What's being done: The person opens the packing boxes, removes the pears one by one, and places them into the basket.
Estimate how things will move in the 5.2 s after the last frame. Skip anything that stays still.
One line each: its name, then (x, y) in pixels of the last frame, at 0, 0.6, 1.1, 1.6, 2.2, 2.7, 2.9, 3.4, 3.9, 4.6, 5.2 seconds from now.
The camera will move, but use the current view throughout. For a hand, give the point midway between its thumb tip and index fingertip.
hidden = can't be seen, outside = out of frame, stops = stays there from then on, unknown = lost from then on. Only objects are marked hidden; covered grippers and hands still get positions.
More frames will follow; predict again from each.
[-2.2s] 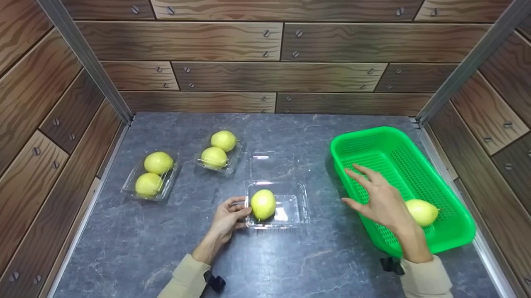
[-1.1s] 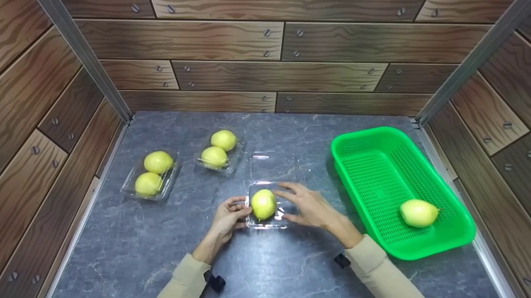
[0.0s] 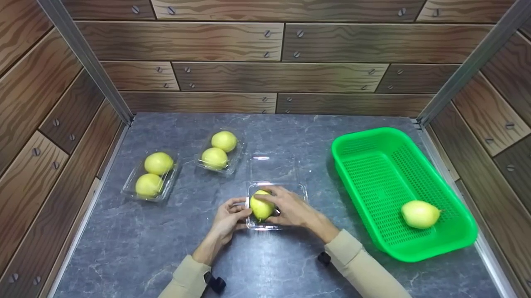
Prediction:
yellow pear: (262, 205) (263, 207) (269, 205) (285, 201) (317, 204) (347, 202) (359, 202) (390, 202) (406, 210) (403, 220) (395, 224)
right hand: (268, 211) (266, 212) (273, 211) (289, 208) (320, 211) (348, 210) (359, 210) (388, 208) (403, 215) (401, 225) (392, 228)

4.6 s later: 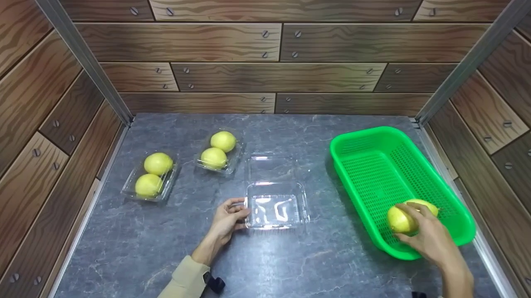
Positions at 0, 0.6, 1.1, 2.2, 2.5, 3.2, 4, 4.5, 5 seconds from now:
yellow pear: (402, 219) (394, 223) (391, 224) stops
right hand: (399, 224) (391, 226) (389, 229) (383, 215) (366, 210) (321, 216) (292, 227) stops

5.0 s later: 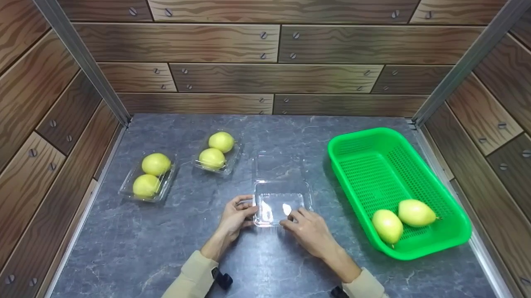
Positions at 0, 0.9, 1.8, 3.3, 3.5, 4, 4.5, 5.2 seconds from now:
open clear plastic box: (281, 190) (284, 179) (286, 168) (294, 152) stops
left hand: (264, 205) (270, 193) (273, 180) (282, 158) (283, 156) (284, 153) (282, 153) (264, 155)
right hand: (290, 227) (296, 214) (298, 197) (307, 174) (307, 172) (309, 169) (311, 166) (326, 176)

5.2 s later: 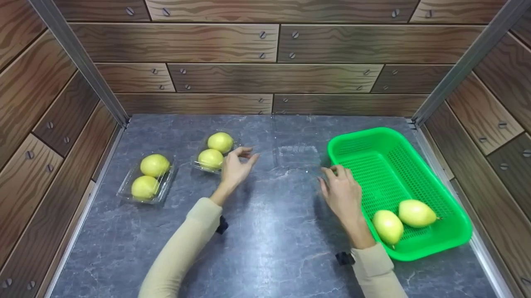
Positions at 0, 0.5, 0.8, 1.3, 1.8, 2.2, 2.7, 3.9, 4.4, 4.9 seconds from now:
closed clear box with two pears: (216, 153) (216, 153) (216, 153) (216, 153) (217, 152) (217, 153) (218, 155) (221, 167) (224, 171) (229, 178)
left hand: (264, 156) (248, 162) (236, 163) (232, 165) (238, 165) (237, 165) (237, 167) (239, 183) (241, 187) (245, 195)
right hand: (326, 177) (346, 185) (354, 191) stops

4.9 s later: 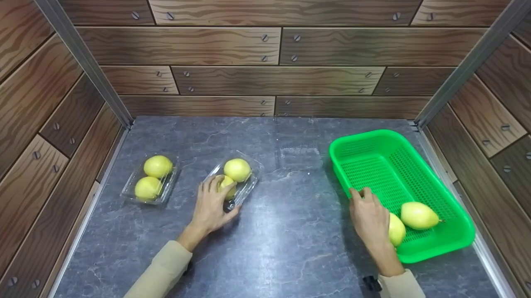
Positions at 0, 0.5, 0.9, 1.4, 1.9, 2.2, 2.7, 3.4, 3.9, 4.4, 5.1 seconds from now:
closed clear box with two pears: (231, 180) (238, 187) (244, 192) (253, 197) (260, 200) (264, 204) (267, 207) stops
left hand: (247, 197) (252, 204) (258, 211) (265, 217) (271, 222) (274, 224) (277, 228) (277, 228) (277, 227) (275, 227) (271, 227)
right hand: (357, 197) (357, 197) (356, 196) (356, 196) (357, 197) (356, 197) (352, 196) (304, 206) (292, 211) (293, 211) (295, 216)

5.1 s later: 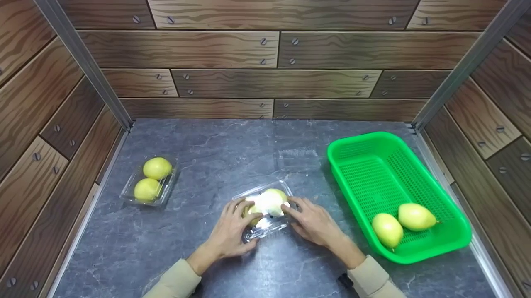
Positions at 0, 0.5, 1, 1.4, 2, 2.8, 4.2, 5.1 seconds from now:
left hand: (269, 228) (265, 226) (263, 223) (262, 221) (261, 216) (260, 209) (253, 218) (258, 221)
right hand: (294, 217) (293, 222) (290, 228) (287, 233) (283, 238) (277, 240) (302, 232) (300, 233)

